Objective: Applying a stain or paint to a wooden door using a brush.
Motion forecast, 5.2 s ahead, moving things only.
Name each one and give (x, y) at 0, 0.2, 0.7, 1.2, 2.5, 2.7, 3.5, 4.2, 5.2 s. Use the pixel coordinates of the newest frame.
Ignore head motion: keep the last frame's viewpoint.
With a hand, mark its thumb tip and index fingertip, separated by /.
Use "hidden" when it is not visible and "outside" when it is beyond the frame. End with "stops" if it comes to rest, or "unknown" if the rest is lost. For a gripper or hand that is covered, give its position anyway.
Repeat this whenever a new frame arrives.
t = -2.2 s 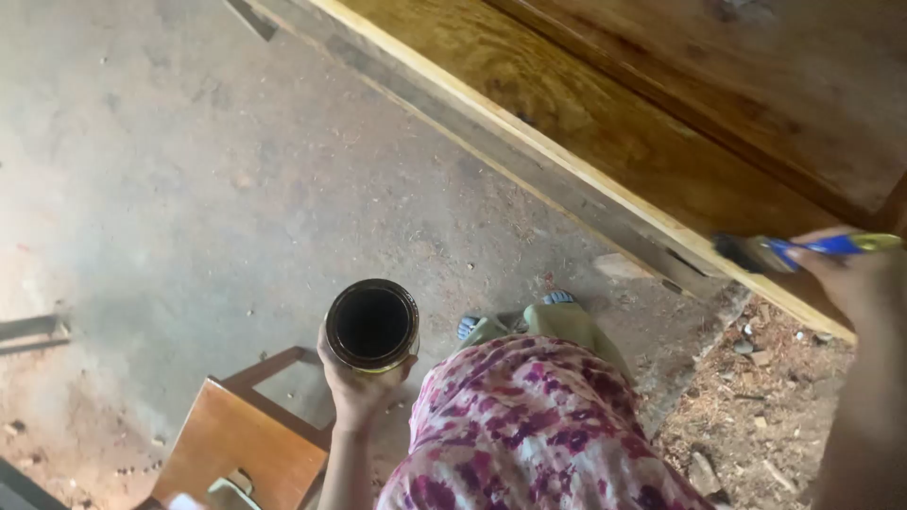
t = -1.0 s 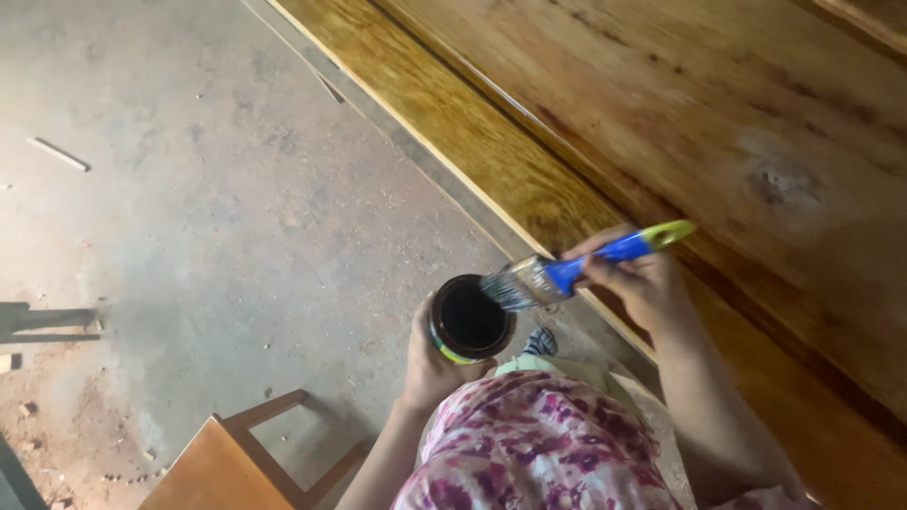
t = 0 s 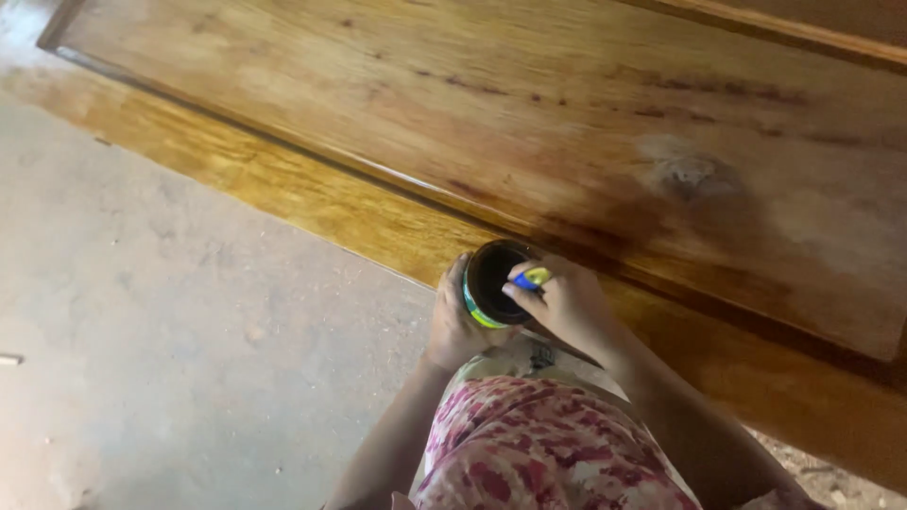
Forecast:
open green and yellow stain can: (500, 285) (502, 249) (530, 199) (556, 200) (497, 201) (490, 195) (496, 190) (523, 165) (515, 158)
paintbrush with blue and yellow handle: (529, 279) (533, 242) (574, 167) (600, 183) (900, 355) (746, 287) outside (868, 246) outside
left hand: (518, 326)/(459, 257) (515, 292)/(467, 218) (524, 238)/(505, 159) (545, 236)/(541, 158) (522, 242)/(466, 175) (518, 239)/(459, 167) (522, 232)/(463, 163) (545, 198)/(493, 143) (532, 203)/(514, 154)
right hand: (506, 290)/(516, 278) (524, 244)/(533, 239) (556, 164)/(570, 166) (585, 179)/(605, 178) outside/(895, 350) (756, 290)/(742, 286) outside (884, 246)/(890, 249) outside

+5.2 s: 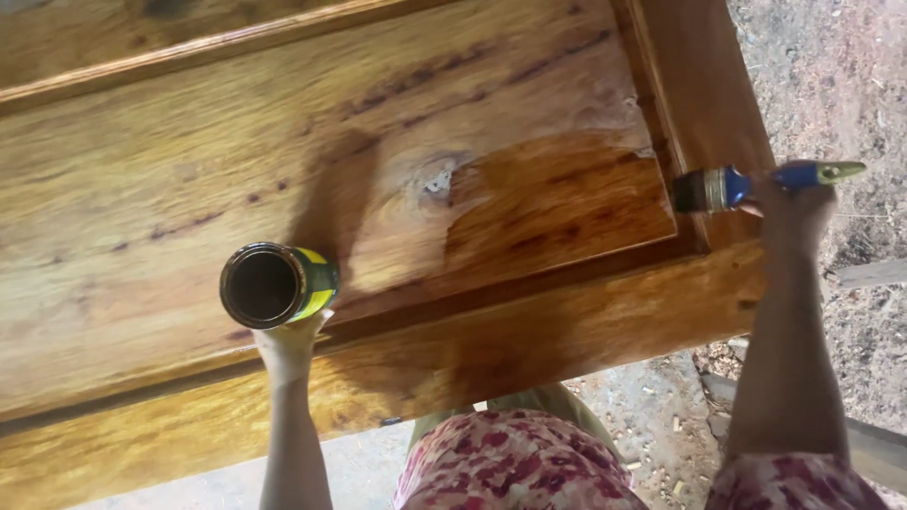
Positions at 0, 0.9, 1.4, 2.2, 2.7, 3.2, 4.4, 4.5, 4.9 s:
paintbrush with blue and yellow handle: (758, 183) (699, 68) outside outside outside outside outside outside (461, 22)
left hand: (331, 307)/(274, 280) (320, 346)/(284, 318) unknown
right hand: (757, 179)/(775, 170) (700, 55)/(716, 45) outside outside outside outside outside outside (455, 18)/(465, 12)

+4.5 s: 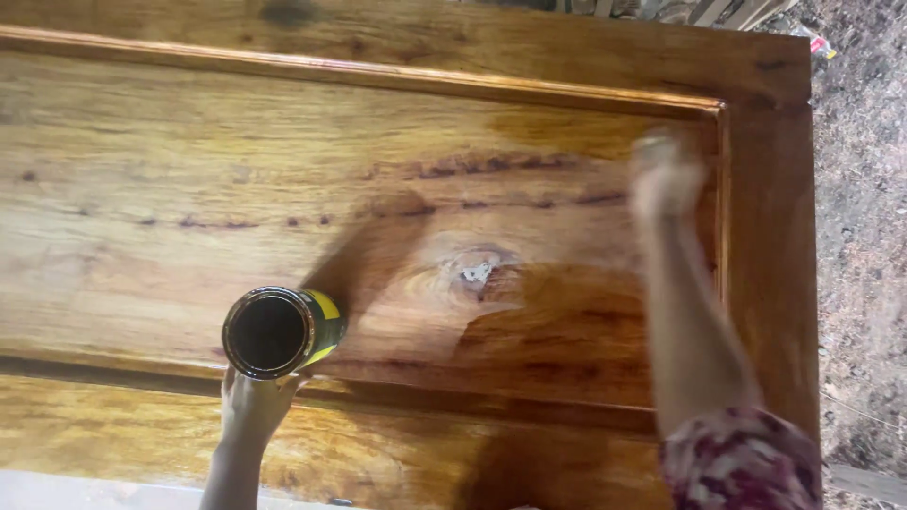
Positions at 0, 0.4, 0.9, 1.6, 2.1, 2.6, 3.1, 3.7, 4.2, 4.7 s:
paintbrush with blue and yellow handle: (655, 150) (549, 145) (695, 176) (722, 215) (514, 211) (754, 267) (504, 241) (694, 281) (579, 235) (672, 252)
left hand: (307, 376)/(288, 346) (306, 375)/(281, 337) (302, 374)/(279, 342) (301, 373)/(273, 339) stops
right hand: (671, 132)/(655, 139) (545, 140)/(556, 136) (688, 173)/(696, 174) (728, 200)/(734, 201) (504, 216)/(514, 208) (787, 256)/(772, 253) (504, 239)/(511, 239) (689, 271)/(678, 273) (581, 230)/(584, 234) (671, 246)/(669, 236)

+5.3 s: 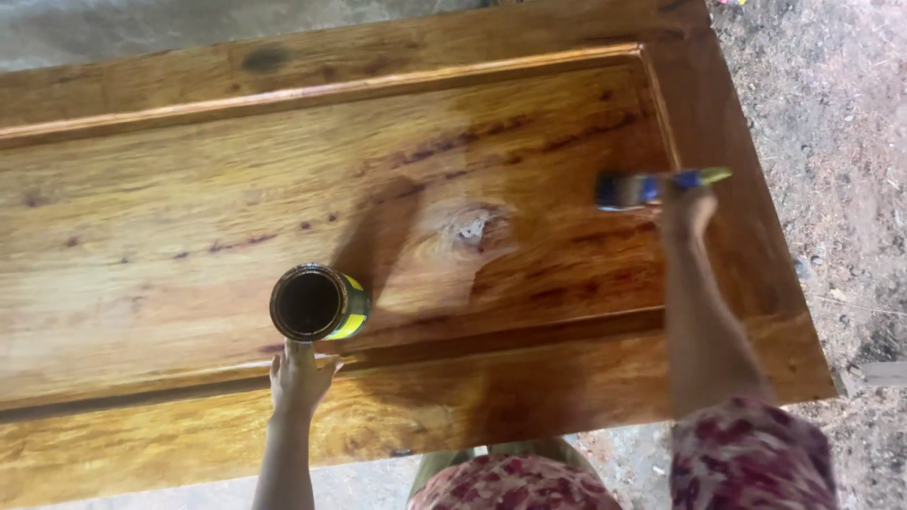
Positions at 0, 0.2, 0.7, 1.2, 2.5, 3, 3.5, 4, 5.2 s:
paintbrush with blue and yellow handle: (659, 186) (699, 190) (623, 211) (596, 206) (686, 187) (683, 224) (521, 277) (698, 256) (715, 301)
right hand: (662, 174)/(668, 176) (694, 177)/(696, 192) (620, 203)/(626, 206) (588, 196)/(594, 194) (676, 189)/(681, 189) (662, 231)/(660, 243) (522, 274)/(524, 272) (695, 246)/(703, 251) (698, 298)/(703, 296)

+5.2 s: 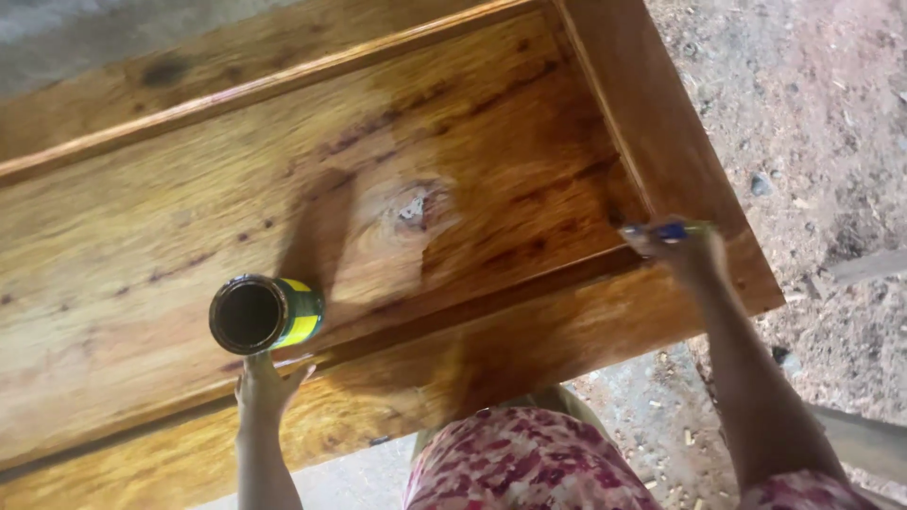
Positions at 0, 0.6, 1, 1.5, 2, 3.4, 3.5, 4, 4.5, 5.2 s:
open green and yellow stain can: (264, 313) (264, 317) (241, 319) (239, 333) (241, 343) (179, 343) (163, 345) (87, 356) (97, 357) (104, 358)
paintbrush with blue and yellow handle: (662, 232) (453, 298) (464, 284) (281, 296) (240, 346) (347, 280) (372, 287) (408, 292) (299, 301) (459, 219)
left hand: (312, 367)/(266, 332) (313, 340)/(259, 308) (294, 340)/(230, 302) (289, 357)/(219, 309) (294, 358)/(202, 334) (238, 361)/(148, 332) (223, 361)/(142, 331) (159, 361)/(82, 347) (170, 364)/(87, 349) (173, 379)/(85, 360)
right hand: (645, 232)/(651, 229) (443, 309)/(442, 301) (474, 278)/(464, 279) (268, 303)/(272, 298) (228, 360)/(233, 347) (349, 264)/(362, 257) (373, 272)/(386, 267) (404, 287)/(425, 280) (293, 317)/(293, 316) (468, 213)/(455, 214)

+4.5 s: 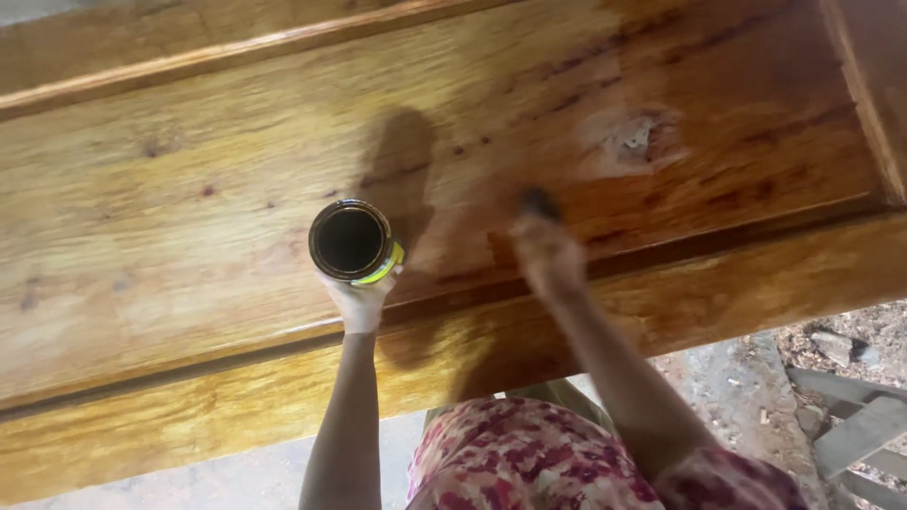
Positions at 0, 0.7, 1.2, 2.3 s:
paintbrush with blue and yellow handle: (539, 213) (715, 142) (516, 167) (594, 100)
left hand: (399, 265)/(330, 238) (396, 281)/(320, 251) (397, 281)/(334, 254) (390, 285)/(343, 259)
right hand: (530, 228)/(527, 228) (731, 136)/(711, 136) (514, 164)/(520, 158) (608, 89)/(605, 84)

